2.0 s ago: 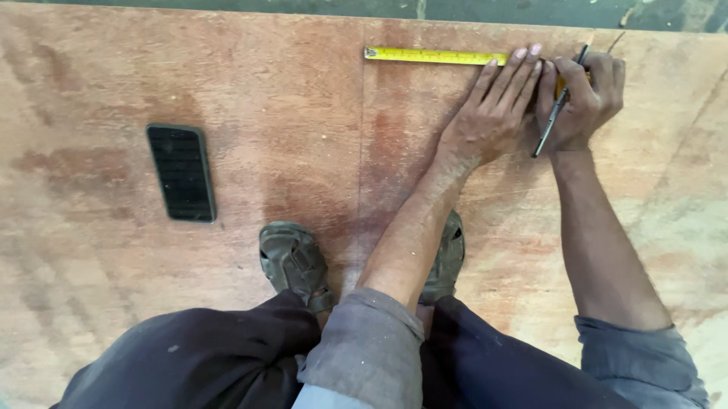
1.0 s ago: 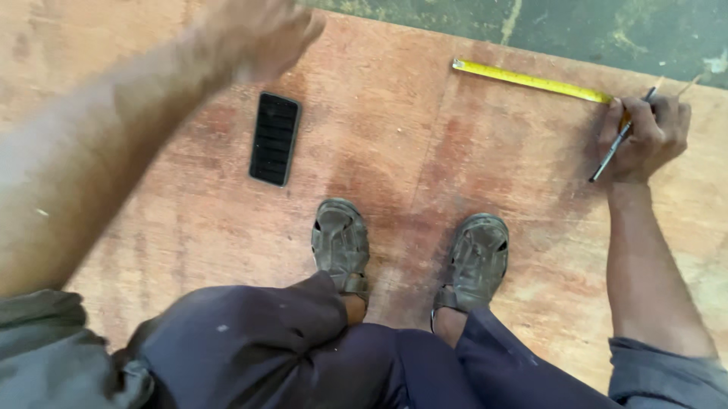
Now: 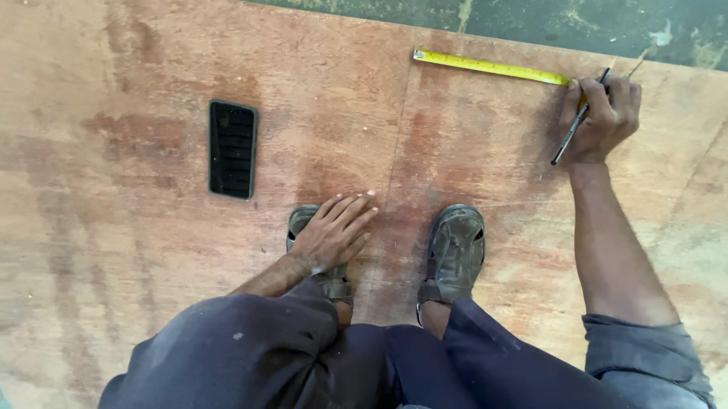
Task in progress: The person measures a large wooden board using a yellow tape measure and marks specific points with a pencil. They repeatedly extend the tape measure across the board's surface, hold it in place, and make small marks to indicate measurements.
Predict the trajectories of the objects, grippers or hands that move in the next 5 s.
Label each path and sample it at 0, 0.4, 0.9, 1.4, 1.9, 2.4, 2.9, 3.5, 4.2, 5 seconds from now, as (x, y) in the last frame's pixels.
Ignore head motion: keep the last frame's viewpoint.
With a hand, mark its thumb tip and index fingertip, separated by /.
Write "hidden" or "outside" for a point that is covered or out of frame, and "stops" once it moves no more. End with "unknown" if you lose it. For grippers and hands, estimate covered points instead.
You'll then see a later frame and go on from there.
yellow tape measure: (584, 98) (578, 110) (453, 192) (430, 190) (360, 188) (328, 194) (335, 197) stops
black and silver pencil: (581, 115) (577, 132) (489, 208) (465, 214) (482, 210) (484, 244) (471, 243) (468, 240) stops
left hand: (367, 239)/(372, 210) (380, 209)/(400, 186) (491, 197)/(503, 145) (446, 210)/(434, 177) (376, 194)/(376, 175) (347, 197)/(345, 186) (353, 193)/(352, 184) (352, 196)/(352, 181) (351, 191)/(350, 179) (351, 190)/(349, 181)
right hand: (578, 91)/(578, 87) (574, 105)/(574, 104) (490, 167)/(478, 160) (448, 183)/(439, 171) (458, 182)/(450, 176) (464, 218)/(463, 216) (453, 222)/(454, 219) stops

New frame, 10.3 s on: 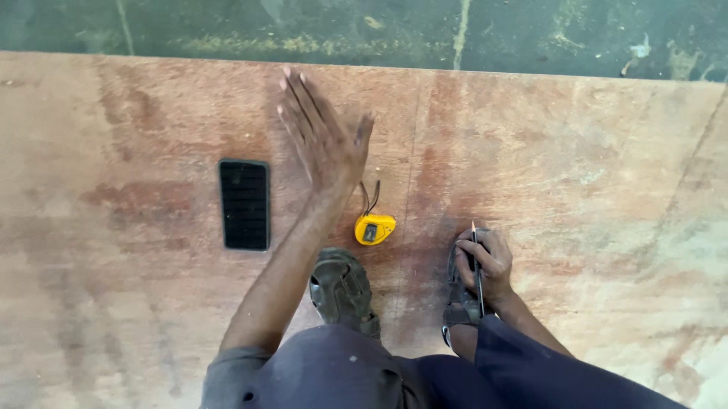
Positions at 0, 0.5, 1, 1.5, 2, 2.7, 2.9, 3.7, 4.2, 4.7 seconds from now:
yellow tape measure: (374, 229) (374, 229) (377, 219) (375, 218) (373, 217) (372, 216) (372, 217) (373, 225) (397, 231) (395, 226)
black and silver pencil: (478, 269) (479, 275) (475, 259) (476, 257) stops
left hand: (375, 113)/(303, 78) (480, 242)/(502, 226) (386, 233)/(382, 201) (387, 230)/(378, 200) (389, 232)/(379, 202) (387, 231)/(376, 203) (387, 231)/(377, 203) (385, 228)/(381, 205) (409, 233)/(404, 210) (408, 230)/(395, 207)
right hand: (458, 248)/(459, 242) (473, 243)/(479, 232) (457, 239)/(457, 233) (456, 238)/(456, 233) (457, 238)/(457, 232) (455, 237)/(457, 231) (456, 237)/(457, 232) (457, 236)/(459, 231) (455, 234)/(457, 228) (454, 233)/(454, 227)

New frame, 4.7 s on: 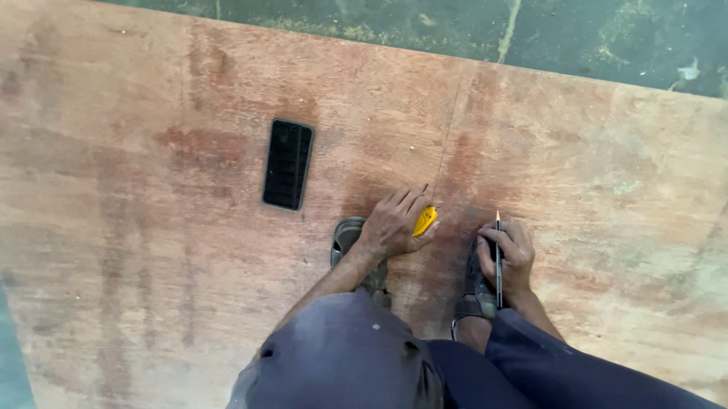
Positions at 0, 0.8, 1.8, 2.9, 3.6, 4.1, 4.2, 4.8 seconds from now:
yellow tape measure: (423, 220) (416, 213) (409, 202) (436, 235) (416, 195) (417, 200) (426, 204) (433, 201)
black and silver pencil: (498, 260) (498, 261) (497, 259) (480, 246) (559, 231) (650, 264) (591, 243) (538, 230)
left hand: (436, 226)/(427, 201) (425, 213)/(421, 192) (425, 210)/(427, 198) (452, 229)/(456, 218) (432, 202)/(431, 192) (437, 194)/(430, 189) (445, 196)/(438, 191) (448, 194)/(439, 187)
right hand: (481, 238)/(482, 231) (481, 241)/(482, 234) (479, 238)/(481, 233) (455, 228)/(456, 213) (534, 203)/(539, 198) (652, 216)/(638, 206) (582, 201)/(569, 190) (525, 188)/(514, 189)

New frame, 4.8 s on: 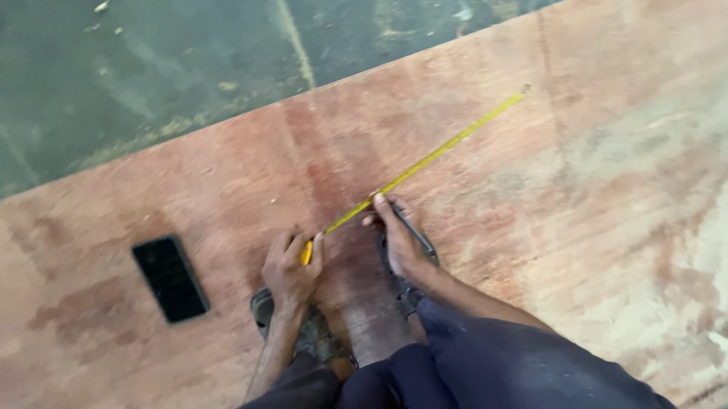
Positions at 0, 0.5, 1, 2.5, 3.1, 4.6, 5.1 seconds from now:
yellow tape measure: (307, 252) (237, 254) (276, 187) (255, 155) (252, 155) (253, 168) (250, 162)
black and silver pencil: (409, 227) (570, 155) (481, 133) (499, 106) (504, 109) (492, 92) (498, 103)
left hand: (319, 237)/(309, 236) (254, 241)/(247, 235) (289, 176)/(280, 173) (270, 148)/(260, 146) (271, 153)/(263, 150) (262, 156)/(257, 156) (275, 155)/(267, 151)
right hand: (379, 198)/(372, 203) (550, 116)/(549, 129) (496, 98)/(519, 84) (492, 90)/(504, 70) (491, 90)/(509, 67) (491, 81)/(501, 52) (492, 91)/(507, 69)

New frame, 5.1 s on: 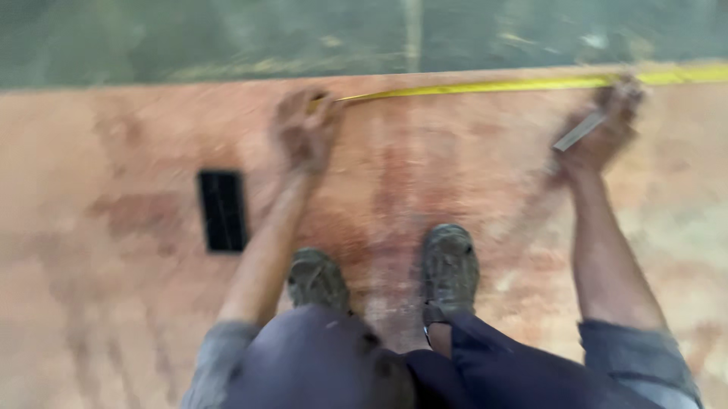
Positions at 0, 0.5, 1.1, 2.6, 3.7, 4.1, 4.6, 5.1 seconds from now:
yellow tape measure: (315, 107) (336, 98) (335, 107) (332, 249) (335, 244) (333, 243) stops
black and silver pencil: (590, 123) (588, 131) (604, 125) (456, 213) (437, 229) (434, 229) (428, 226) (428, 222)
left hand: (345, 106)/(338, 99) (348, 105)/(340, 96) (346, 110)/(343, 102) (348, 239)/(339, 231) (355, 244)/(339, 229) (354, 243)/(337, 228) (351, 244)/(336, 228) (347, 236)/(336, 224)
right hand: (589, 107)/(615, 88) (595, 119)/(611, 98) (610, 109)/(636, 94) (446, 199)/(453, 176) (426, 214)/(427, 200) (425, 214)/(427, 199) (420, 212)/(421, 198) (422, 206)/(421, 193)

